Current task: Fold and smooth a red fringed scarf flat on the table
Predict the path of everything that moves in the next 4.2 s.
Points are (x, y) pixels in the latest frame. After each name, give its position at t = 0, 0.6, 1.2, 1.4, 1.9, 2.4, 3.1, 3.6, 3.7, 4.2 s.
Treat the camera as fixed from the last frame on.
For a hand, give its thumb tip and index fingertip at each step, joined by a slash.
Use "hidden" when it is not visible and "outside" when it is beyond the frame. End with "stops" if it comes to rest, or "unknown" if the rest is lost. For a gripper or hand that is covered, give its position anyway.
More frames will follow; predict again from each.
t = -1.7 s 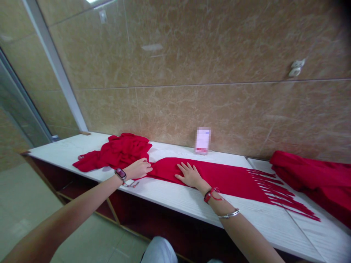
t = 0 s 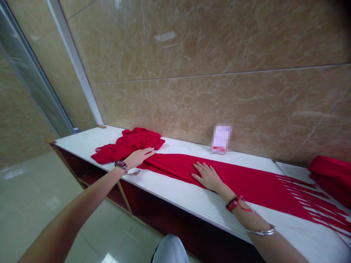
left hand: (143, 157)/(157, 153) (173, 165)/(181, 158) (197, 163)/(199, 161) (217, 167)/(217, 161) (215, 167)/(215, 160) (216, 167)/(215, 161) (215, 166)/(215, 160) (220, 168)/(222, 161) (220, 169)/(221, 162) unknown

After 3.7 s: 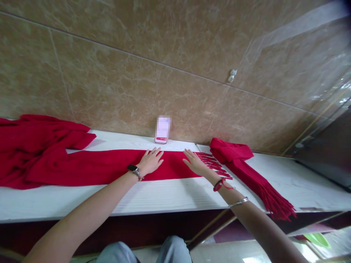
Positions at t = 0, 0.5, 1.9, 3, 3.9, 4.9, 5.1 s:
right hand: (182, 160)/(182, 152) (189, 168)/(185, 161) (185, 155)/(185, 150) (160, 158)/(159, 152) stops

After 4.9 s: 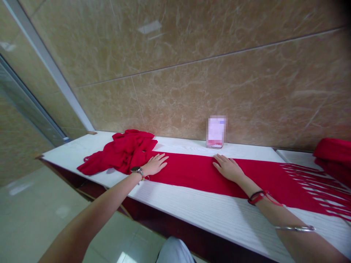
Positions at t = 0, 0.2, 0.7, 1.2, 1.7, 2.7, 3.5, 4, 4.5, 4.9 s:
left hand: (165, 163)/(167, 157) (157, 162)/(161, 156) (166, 170)/(169, 161) (187, 180)/(193, 172) (195, 174)/(196, 164) (161, 167)/(161, 159) unknown
right hand: (214, 164)/(213, 157) (214, 164)/(213, 157) (214, 163)/(213, 156) (215, 163)/(214, 156) (215, 164)/(215, 156) (167, 170)/(169, 162) (209, 161)/(211, 152) (216, 164)/(214, 159) (266, 163)/(267, 156) (199, 169)/(200, 160)

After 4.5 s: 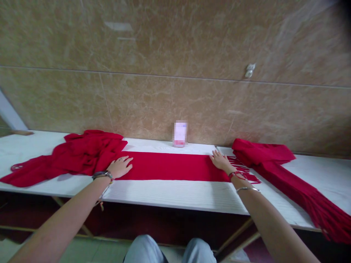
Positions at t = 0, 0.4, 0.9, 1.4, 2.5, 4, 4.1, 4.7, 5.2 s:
left hand: (131, 164)/(133, 158) (159, 161)/(158, 155) unknown
right hand: (211, 156)/(212, 151) (168, 165)/(169, 158) (218, 168)/(214, 164) (172, 170)/(173, 162) (173, 167)/(171, 160) (173, 175)/(170, 167) (172, 177)/(168, 168) (178, 172)/(167, 166) (170, 173)/(168, 172)

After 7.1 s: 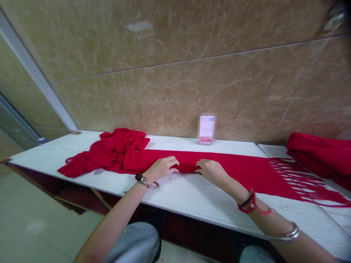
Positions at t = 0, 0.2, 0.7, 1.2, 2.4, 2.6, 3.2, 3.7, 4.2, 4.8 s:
red fringed scarf: (174, 161) (174, 160) (173, 161) (172, 160) (171, 162) (172, 164) (171, 164) stops
left hand: (178, 169)/(178, 166) (177, 167)/(178, 165) (177, 167)/(177, 167) (169, 166)/(171, 166) (153, 172)/(161, 172) (154, 173)/(161, 173) (150, 175)/(160, 174) (151, 181)/(163, 175) (155, 184)/(164, 177) (156, 186)/(163, 176)
right hand: (195, 170)/(198, 171) (196, 169)/(199, 170) (187, 170)/(186, 166) (186, 167)/(186, 168) (181, 171)/(178, 172) (181, 174)/(178, 176) (182, 173)/(179, 175) (171, 165)/(166, 166) (169, 162)/(163, 157) (171, 153)/(167, 149)

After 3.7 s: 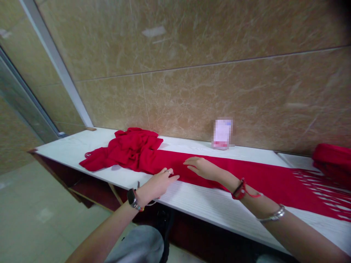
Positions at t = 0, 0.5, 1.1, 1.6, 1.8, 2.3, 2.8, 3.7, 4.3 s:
left hand: (167, 181)/(179, 176) (172, 184)/(180, 178) (174, 186)/(180, 177) (175, 187)/(179, 178) (175, 187)/(179, 178) (174, 191)/(179, 178) (175, 191)/(179, 179) (171, 165)/(168, 157) (189, 158)/(186, 152)
right hand: (188, 167)/(182, 167) (184, 164)/(178, 158) (185, 155)/(181, 150) (176, 156)/(175, 157) (174, 154)/(174, 154) (174, 152)/(174, 152) (170, 151)/(169, 152) (177, 162)/(176, 155) (192, 162)/(191, 155)

